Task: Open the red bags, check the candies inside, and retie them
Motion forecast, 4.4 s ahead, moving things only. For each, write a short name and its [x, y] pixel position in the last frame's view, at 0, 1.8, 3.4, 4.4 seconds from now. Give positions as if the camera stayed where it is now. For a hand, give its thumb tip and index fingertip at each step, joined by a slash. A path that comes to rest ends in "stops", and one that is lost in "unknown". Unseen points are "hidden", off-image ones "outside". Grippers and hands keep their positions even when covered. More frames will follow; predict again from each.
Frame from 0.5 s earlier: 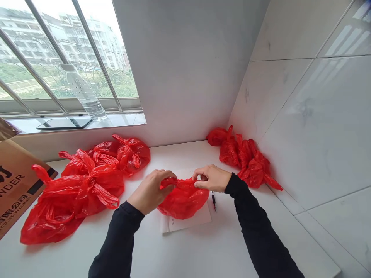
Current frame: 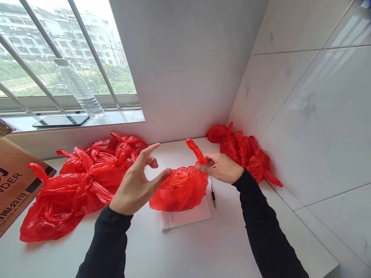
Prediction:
red plastic candy bag: [180, 188] [179, 203] [180, 200] [181, 200]
left hand: [168, 170]/[158, 148] [164, 197]/[161, 177] [161, 194]/[167, 172] [162, 196]/[169, 175]
right hand: [198, 167]/[203, 170] [187, 197]/[183, 196] [191, 187]/[190, 188] [198, 191]/[193, 189]

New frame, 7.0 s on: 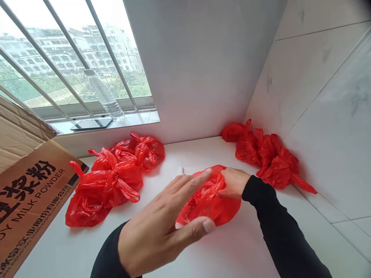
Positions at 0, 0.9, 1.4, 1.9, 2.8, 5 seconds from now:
red plastic candy bag: [210, 199] [202, 197] [196, 197] [200, 193] [212, 207] [187, 164]
left hand: [209, 220]/[211, 171] [163, 159]/[174, 154] [165, 155]/[179, 166] [150, 157]/[155, 169] [205, 180]/[198, 197] [128, 155]/[118, 163]
right hand: [220, 192]/[216, 185] [216, 199]/[213, 189] [206, 206]/[205, 204] [204, 170]/[208, 169] [206, 170]/[200, 166] [221, 150]/[229, 159]

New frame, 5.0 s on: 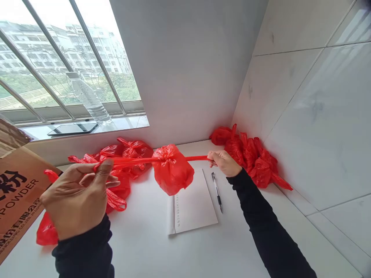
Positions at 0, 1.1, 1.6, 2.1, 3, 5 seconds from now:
red plastic candy bag: [173, 170] [145, 179] [143, 176] stops
red plastic candy bag: [234, 148] [234, 148] [235, 147] [232, 147] [178, 172] [178, 182]
left hand: [114, 163]/[103, 172] [154, 177]/[154, 170] [144, 169]/[138, 159] [134, 164]/[134, 157] [164, 163]/[165, 163] [146, 162]/[141, 173]
right hand: [208, 154]/[216, 163] [228, 140]/[228, 135] [235, 144]/[232, 145] [227, 146]/[227, 149] [187, 174]/[186, 154] [206, 166]/[200, 150]

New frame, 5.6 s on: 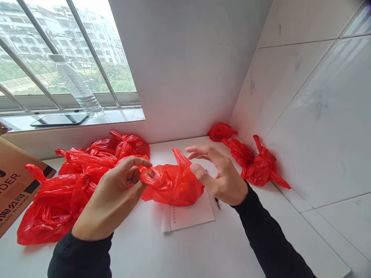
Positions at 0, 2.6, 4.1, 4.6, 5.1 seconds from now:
red plastic candy bag: [175, 184] [175, 200] [175, 199] [173, 200] [176, 200]
left hand: [154, 176]/[149, 171] [159, 196]/[163, 194] [160, 194]/[149, 209] [156, 211]/[161, 188] [159, 206]/[160, 187]
right hand: [193, 167]/[185, 153] [195, 201]/[185, 193] [185, 185]/[180, 185] [195, 198]/[190, 193] [186, 178]/[186, 183]

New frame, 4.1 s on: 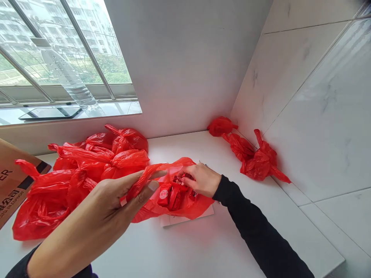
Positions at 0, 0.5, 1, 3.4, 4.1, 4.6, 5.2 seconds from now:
red plastic candy bag: [173, 193] [171, 194] [174, 194] [176, 181] [155, 198] [180, 206] [176, 200]
left hand: [157, 189]/[145, 204] [152, 207]/[158, 182] [155, 201]/[158, 182] [140, 162]/[143, 156] unknown
right hand: [183, 179]/[178, 179] [194, 191]/[189, 187] [184, 172]/[184, 177] [215, 146]/[217, 153] [187, 205]/[171, 202] [184, 173]/[178, 166] [182, 172]/[180, 162]

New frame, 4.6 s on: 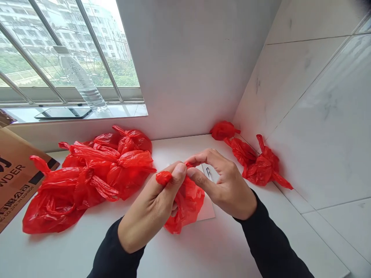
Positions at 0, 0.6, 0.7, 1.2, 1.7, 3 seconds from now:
red plastic candy bag: [185, 203] [182, 197] [183, 197] [180, 199] [182, 186] [172, 171]
left hand: [188, 169]/[182, 189] [187, 175]/[192, 175] [185, 177]/[191, 175] [173, 165]/[175, 158] [176, 166]/[180, 159] [138, 159]/[130, 180]
right hand: [189, 173]/[184, 166] [188, 172]/[186, 162] [184, 170]/[181, 148] [185, 162]/[173, 163] [188, 158]/[187, 160] [208, 142]/[208, 142]

